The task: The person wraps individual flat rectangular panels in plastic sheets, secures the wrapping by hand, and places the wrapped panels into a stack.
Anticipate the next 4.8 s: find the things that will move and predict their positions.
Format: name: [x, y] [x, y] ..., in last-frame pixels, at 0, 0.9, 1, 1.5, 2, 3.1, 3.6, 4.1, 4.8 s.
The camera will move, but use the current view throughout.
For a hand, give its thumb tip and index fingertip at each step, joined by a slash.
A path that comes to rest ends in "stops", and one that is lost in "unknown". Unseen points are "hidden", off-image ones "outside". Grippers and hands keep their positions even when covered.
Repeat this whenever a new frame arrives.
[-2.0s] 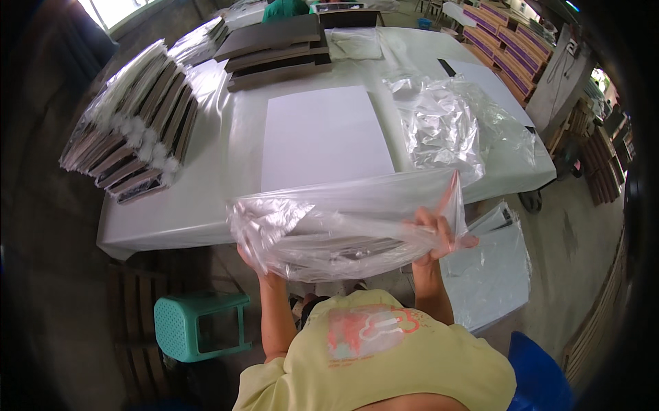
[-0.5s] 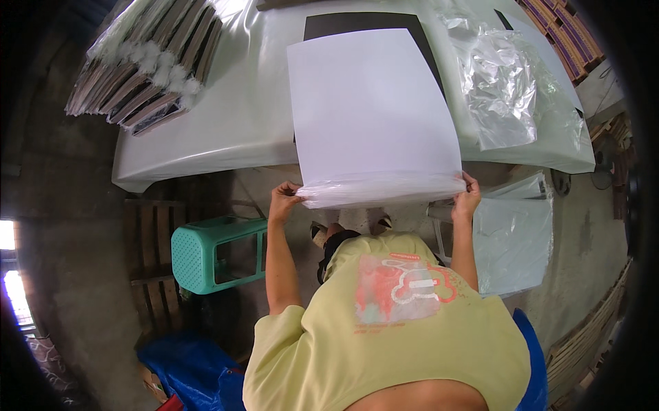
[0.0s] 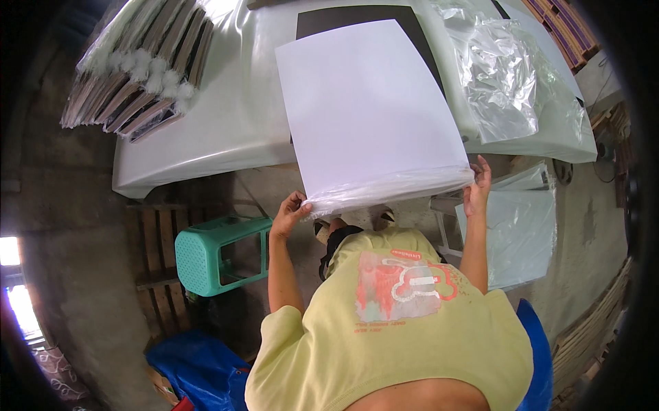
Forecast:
black and white flat panel: [369, 113] [386, 105] [390, 108] outside outside [459, 137] [546, 202] [529, 271] [535, 241]
clear plastic bag: [389, 189] [427, 169] [437, 161] outside outside [477, 140] [557, 215] [534, 273] [538, 239]
left hand: [310, 203]/[305, 202] [307, 166]/[303, 165] [295, 157]/[292, 157] [192, 21]/[187, 19] [243, 34]/[216, 19] [418, 140]/[424, 123] [411, 158]/[412, 148] [474, 190]/[472, 190] [363, 187]/[362, 181]
right hand: [466, 175]/[475, 158] [469, 149]/[470, 139] [470, 134]/[469, 122] [497, 16]/[498, 18] [441, 23]/outside [471, 203]/[476, 200] [476, 288]/[478, 286] [455, 303]/[458, 305] [482, 290]/[492, 291]

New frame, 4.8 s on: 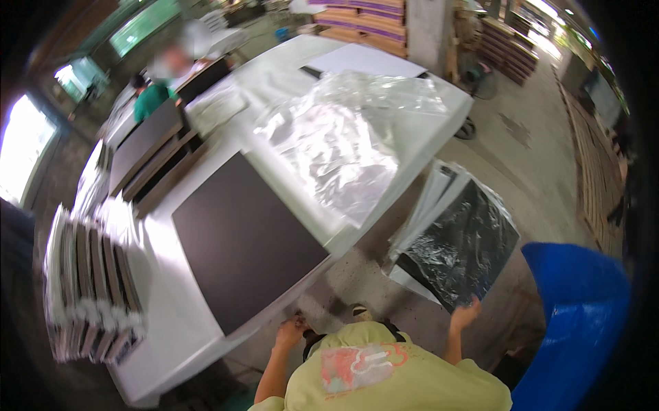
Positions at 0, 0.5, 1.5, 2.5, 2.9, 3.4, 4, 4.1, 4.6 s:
clear plastic bag: hidden [345, 162] [305, 141] [307, 225] [370, 274] [376, 264] [377, 301] [350, 309] [286, 324]
clear plastic bag: hidden hidden hidden hidden hidden hidden outside outside [275, 359]
left hand: [305, 325]/[302, 320] [304, 356]/[298, 350] unknown
right hand: [466, 304]/[474, 296] [362, 204]/[361, 200] [287, 77]/[291, 72] [259, 326]/[264, 303] [392, 261]/[395, 243] [413, 211]/[407, 208] [377, 235]/[369, 228] [330, 263]/[325, 256] [271, 300]/[273, 295]

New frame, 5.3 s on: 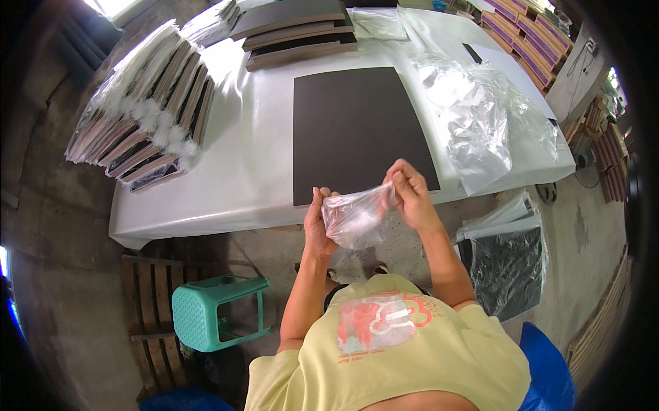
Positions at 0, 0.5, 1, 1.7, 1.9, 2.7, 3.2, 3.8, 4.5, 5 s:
black and white flat panel: [358, 132] [358, 132] [358, 132] [358, 132] [358, 132] [358, 132] [358, 132] [365, 146] [361, 162] [363, 152]
clear plastic bag: [356, 218] [346, 233] [346, 222] [319, 232] [316, 216] [318, 236] [367, 221] [371, 216] [371, 234] [369, 207]
clear plastic bag: hidden hidden hidden hidden hidden hidden hidden [262, 250] [280, 273] [283, 260]
left hand: [322, 194]/[336, 193] [248, 199]/[264, 196] [221, 251]/[222, 191] [196, 217]/[211, 205] [194, 221]/[214, 191] [211, 235]/[226, 194] [289, 233]/[280, 215] [293, 232]/[293, 213] [294, 254]/[291, 246] [288, 213]/[284, 213]
right hand: [393, 171]/[391, 180] [420, 242]/[410, 231] [464, 155]/[440, 148] [429, 237]/[400, 221] [467, 221]/[426, 207] [426, 244]/[407, 234] [440, 214]/[442, 209] [447, 203]/[448, 187] [442, 224]/[445, 215] [443, 194]/[446, 188]

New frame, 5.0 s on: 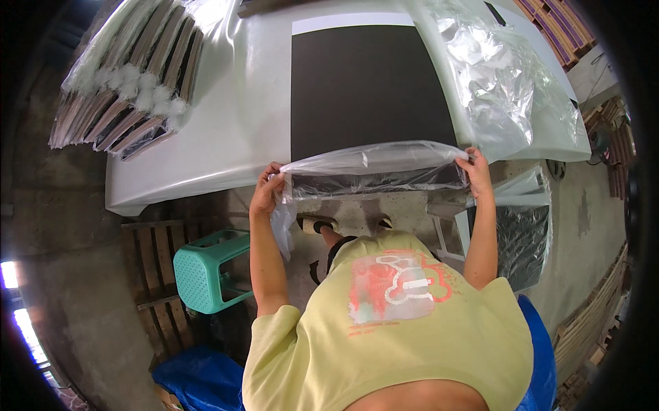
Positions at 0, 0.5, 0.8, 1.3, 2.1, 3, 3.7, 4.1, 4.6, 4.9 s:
black and white flat panel: [371, 105] [376, 94] outside [400, 30] [400, 162] [416, 148] [514, 235] [516, 241] stops
clear plastic bag: [376, 167] [376, 139] outside outside [393, 145] [413, 142] [513, 232] [516, 237] stops
clear plastic bag: [282, 226] [283, 222] [273, 138] [299, 202] [287, 212] hidden [385, 240] [403, 208] [367, 202] [368, 194]
left hand: [285, 174]/[281, 174] [196, 146]/[205, 118] [195, 12]/[182, 2] [247, 61]/[240, 63] [290, 219]/[281, 215] [304, 264]/[309, 255] [384, 190]/[390, 184] [337, 185]/[371, 125] [358, 170]/[348, 155] [350, 166]/[356, 166]
right hand: [457, 158]/[461, 152] [558, 132]/[549, 105] [546, 19]/[538, 8] [513, 71]/[532, 46] [468, 209]/[473, 199] [472, 226]/[473, 216] [485, 288]/[487, 291] [443, 208]/[451, 186] [375, 160]/[377, 162] [385, 145]/[383, 135]

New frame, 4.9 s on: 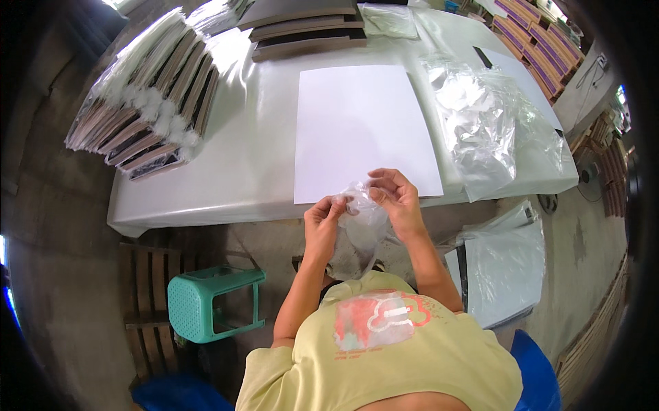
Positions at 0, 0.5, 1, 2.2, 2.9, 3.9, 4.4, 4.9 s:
black and white flat panel: [362, 129] [362, 129] [362, 129] [362, 129] [362, 129] [362, 129] [364, 139] [367, 184]
clear plastic bag: [360, 226] [370, 219] [368, 208] [343, 228] [326, 227] [354, 214] [364, 205] [373, 263]
left hand: [345, 201]/[351, 202] [371, 198]/[363, 184] [366, 197]/[358, 195] [252, 227]/[262, 207] [216, 232]/[216, 203] [276, 227]/[271, 207] [290, 204]/[285, 187] [296, 267]/[295, 261]
right hand: [376, 183]/[375, 175] [380, 177]/[391, 159] [376, 186]/[377, 183] [459, 246]/[435, 229] [465, 193]/[428, 197] [437, 203]/[444, 187] [431, 192]/[443, 181] [450, 259]/[450, 241]

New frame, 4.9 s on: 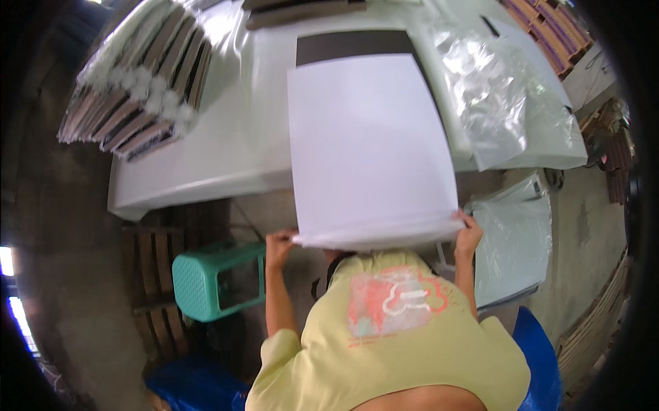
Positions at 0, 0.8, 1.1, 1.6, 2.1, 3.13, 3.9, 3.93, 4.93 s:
black and white flat panel: [371, 149] [373, 142] [377, 141] [366, 18] [388, 17] [373, 158] [389, 159] [395, 154] [503, 246]
clear plastic bag: [379, 232] [370, 216] [372, 196] outside outside [370, 152] [386, 155] [393, 150] [505, 243]
left hand: [299, 238]/[298, 232] [291, 219]/[289, 211] [288, 193]/[289, 180] [152, 49]/[183, 28] [292, 19]/outside [291, 234]/[287, 215] [322, 253]/[318, 240] [326, 256]/[323, 244] [363, 255]/[366, 250]
right hand: [459, 229]/[459, 210] [447, 197]/[449, 189] [453, 165]/[454, 157] [561, 43]/[547, 25] [522, 70]/[560, 37] [465, 208]/[465, 198] [458, 222]/[462, 211] [463, 227]/[467, 217] [505, 208]/[510, 205]

